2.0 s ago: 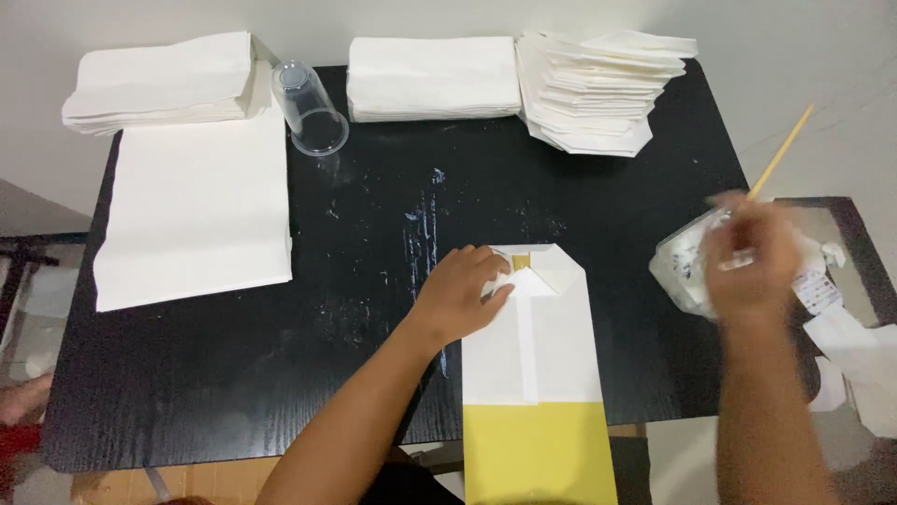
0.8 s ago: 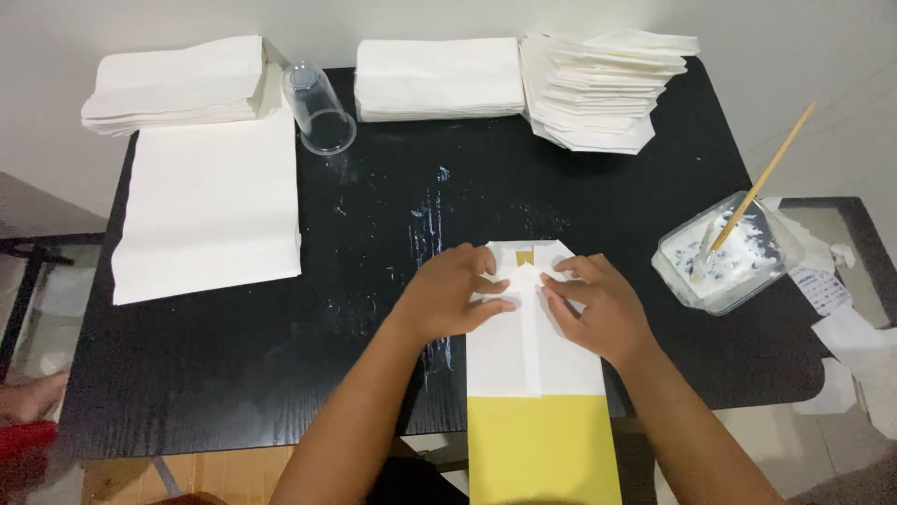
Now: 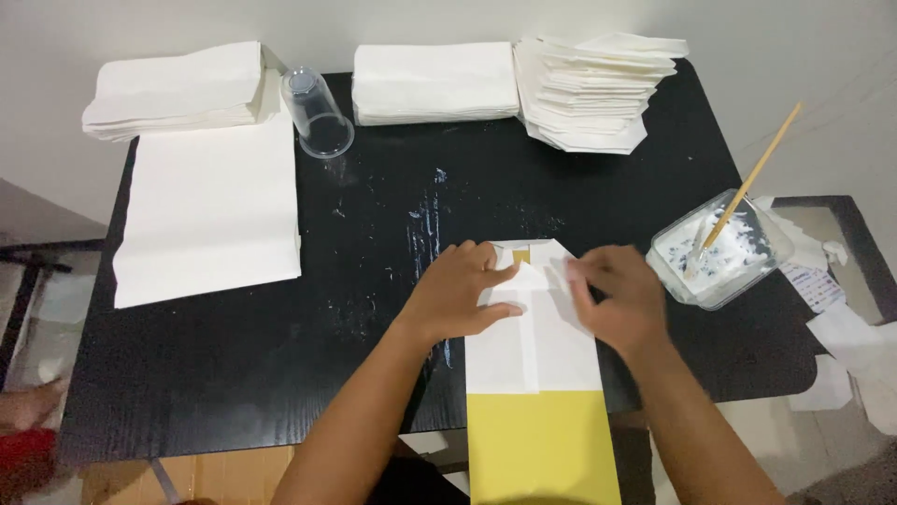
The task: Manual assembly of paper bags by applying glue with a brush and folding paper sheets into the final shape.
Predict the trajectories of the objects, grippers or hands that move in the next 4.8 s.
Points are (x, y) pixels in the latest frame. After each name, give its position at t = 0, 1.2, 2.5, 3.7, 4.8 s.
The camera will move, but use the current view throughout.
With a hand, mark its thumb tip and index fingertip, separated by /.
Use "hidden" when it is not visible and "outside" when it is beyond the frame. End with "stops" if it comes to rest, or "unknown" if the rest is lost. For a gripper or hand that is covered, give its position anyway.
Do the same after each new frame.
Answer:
wooden glue brush: (747, 185) (857, 188) (643, 217) (625, 224) (651, 203)
left hand: (519, 311)/(512, 275) (511, 307)/(506, 288) (536, 320)/(530, 263) stops
right hand: (577, 266)/(571, 267) (823, 188)/(815, 195) (605, 215)/(606, 211) (589, 220)/(596, 214) (619, 202)/(632, 191)

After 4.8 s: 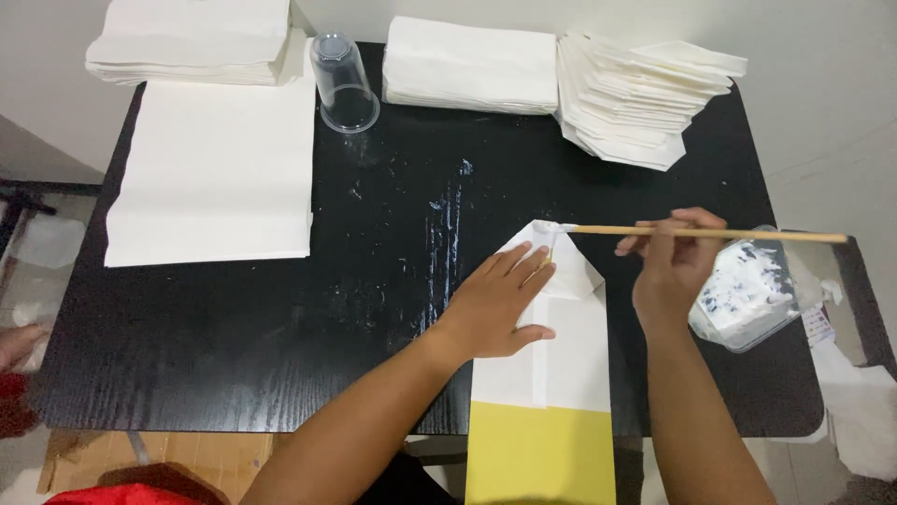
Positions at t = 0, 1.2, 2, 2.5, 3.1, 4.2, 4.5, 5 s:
wooden glue brush: (698, 233) (715, 238) (827, 229) (792, 224) stops
left hand: (556, 335)/(550, 269) (554, 334)/(554, 269) (546, 314)/(552, 276) (533, 285)/(531, 242) (531, 282)/(529, 221) (530, 310)/(533, 273) (535, 298)/(535, 276) (528, 297)/(526, 284)
right hand: (658, 226)/(675, 216) (679, 228)/(690, 222) (797, 226)/(880, 210) (608, 270)/(624, 225) (563, 262)/(574, 225) (583, 266)/(556, 275) (568, 285)/(545, 277) (558, 289)/(560, 282)

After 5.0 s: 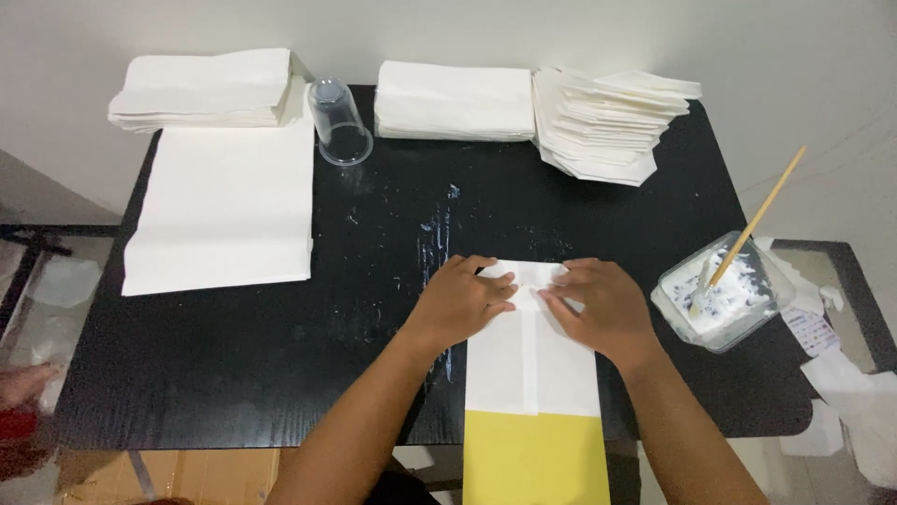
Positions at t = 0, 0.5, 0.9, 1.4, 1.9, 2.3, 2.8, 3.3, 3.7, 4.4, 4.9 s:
yellow cardboard template: (533, 398) (533, 398) (533, 398) (533, 398) (526, 415) (569, 318) (559, 240) (523, 252) (412, 269) (485, 342) (526, 368)
white paper bag: (530, 338) (531, 341) (528, 336) (530, 338) (533, 353) (648, 274) (662, 239) (627, 253) (765, 206) (696, 30) (624, 69)
left hand: (515, 306)/(513, 294) (514, 308)/(512, 295) (511, 310)/(512, 293) (507, 277)/(507, 272) (513, 286)/(517, 268) (405, 233)/(473, 229) (436, 249)/(433, 236) (394, 266)/(389, 238) (295, 306)/(286, 271) (385, 399)/(384, 377) (434, 416)/(431, 392)
right hand: (544, 297)/(545, 291) (530, 315)/(520, 293) (540, 318)/(539, 290) (548, 279)/(544, 275) (539, 296)/(546, 281) (733, 244)/(766, 214) (776, 262)/(818, 266) (746, 271)/(744, 282) (884, 240)/outside (734, 68)/(738, 30) (647, 100)/(658, 86)

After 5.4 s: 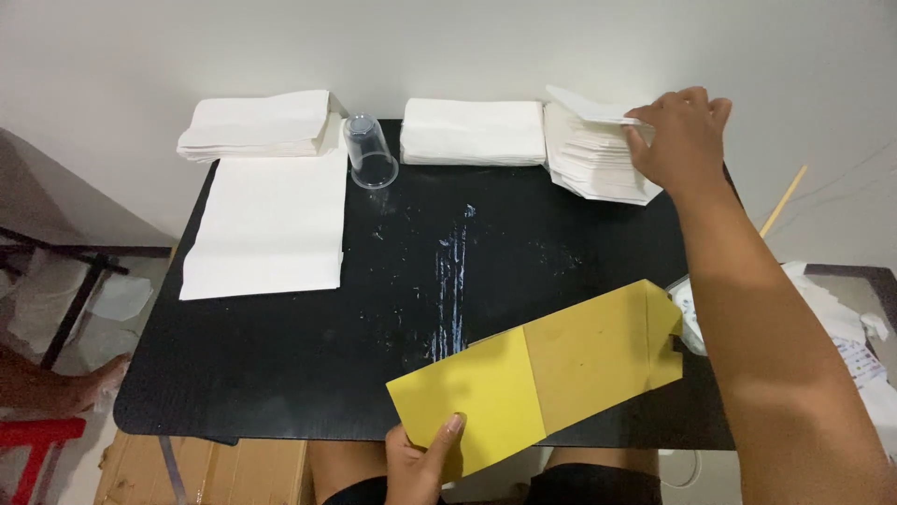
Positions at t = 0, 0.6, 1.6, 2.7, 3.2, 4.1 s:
yellow cardboard template: (544, 379) (539, 384) (559, 332) (555, 324) stops
white paper bag: (600, 108) (595, 111) (620, 110) stops
left hand: (456, 414)/(454, 397) (451, 420)/(445, 402) (542, 455)/(548, 421) (305, 265)/(316, 248) (286, 273)/(294, 234) (256, 272)/(266, 228)
right hand: (631, 130)/(631, 121) (610, 130)/(619, 123) (532, 330)/(537, 275) (516, 315)/(526, 274) (523, 312)/(529, 272) (307, 156)/(284, 156)

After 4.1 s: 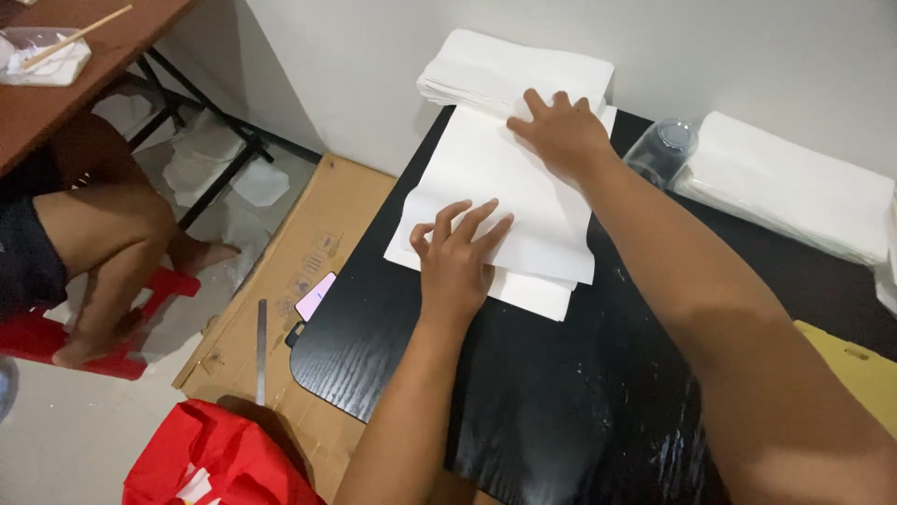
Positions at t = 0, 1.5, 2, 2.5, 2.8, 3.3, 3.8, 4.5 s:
yellow cardboard template: (855, 386) (855, 386) (855, 386) (855, 386) (855, 386) (855, 386) outside outside
white paper sheet: (502, 189) (679, 495) outside outside outside outside outside (867, 428)
left hand: (465, 258)/(508, 220) outside outside outside (850, 456)/(811, 472) outside outside outside
right hand: (551, 136)/(524, 126) (690, 465)/(719, 397) outside outside outside outside outside outside

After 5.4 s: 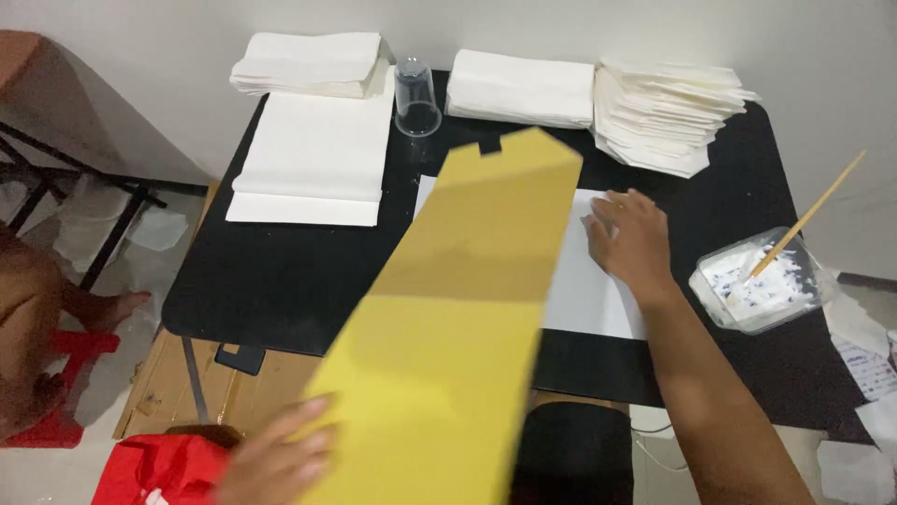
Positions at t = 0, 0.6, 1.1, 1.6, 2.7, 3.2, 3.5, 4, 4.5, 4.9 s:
yellow cardboard template: (448, 316) (547, 300) (550, 302) (549, 307) (544, 312) stops
white paper sheet: (561, 267) (531, 246) stops
left hand: (300, 468)/(324, 428) (504, 396)/(520, 393) (507, 411)/(522, 402) (502, 414)/(519, 405) (445, 458)/(457, 431) unknown
right hand: (595, 218)/(598, 197) (611, 222)/(606, 197) (611, 222)/(607, 196) (610, 223)/(606, 197) (612, 223)/(607, 197) (608, 215)/(604, 195) (608, 216)/(602, 195) (610, 217)/(607, 196) (608, 218)/(606, 195) (606, 214)/(629, 191)

